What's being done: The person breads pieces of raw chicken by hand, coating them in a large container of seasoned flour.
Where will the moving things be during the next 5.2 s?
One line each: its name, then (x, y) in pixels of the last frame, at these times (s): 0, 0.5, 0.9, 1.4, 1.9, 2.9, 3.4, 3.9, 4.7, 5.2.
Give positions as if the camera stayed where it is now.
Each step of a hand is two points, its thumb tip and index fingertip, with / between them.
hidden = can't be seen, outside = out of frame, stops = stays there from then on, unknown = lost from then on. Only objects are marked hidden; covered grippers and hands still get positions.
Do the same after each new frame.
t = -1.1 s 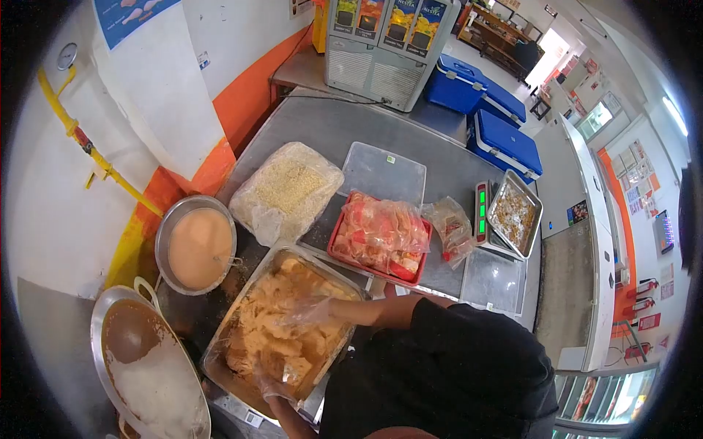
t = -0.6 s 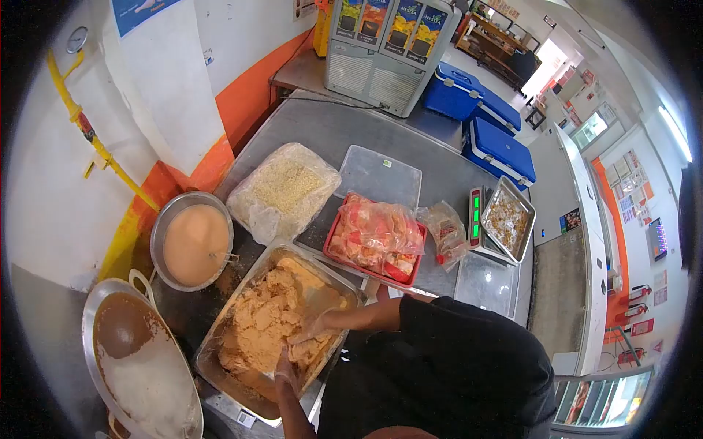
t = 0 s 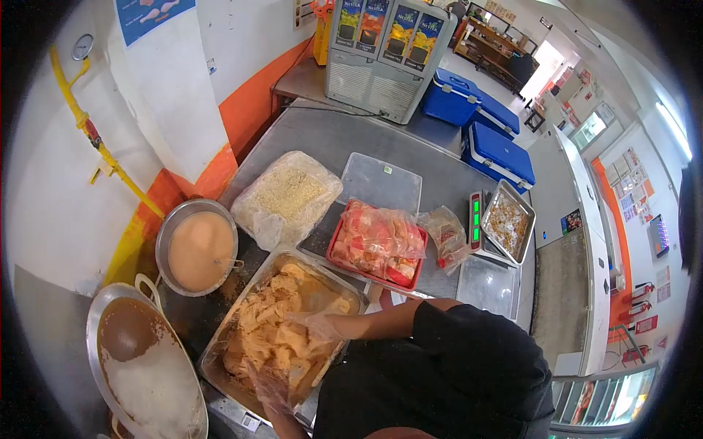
heap of flour-coated chicken pieces: (272, 333) (278, 328) (275, 329) (279, 335) (277, 341) (280, 350) (289, 343) (289, 353) (296, 346) (300, 337)
left hand: (251, 365)/(258, 352) (255, 368)/(262, 368) (271, 350)/(273, 344) (272, 381)/(271, 387) (246, 344)/(237, 348) (237, 346)/(240, 338) (241, 336)/(242, 343) (263, 355)/(257, 353) (271, 353)/(256, 348) (267, 365)/(271, 369)
right hand: (297, 332)/(285, 320) (309, 314)/(301, 302) (294, 335)/(286, 326) (293, 303)/(288, 290) (270, 325)/(271, 315) (251, 321)/(258, 320) (261, 303)/(280, 303) (281, 332)/(276, 328) (291, 325)/(275, 321) (312, 311)/(310, 307)

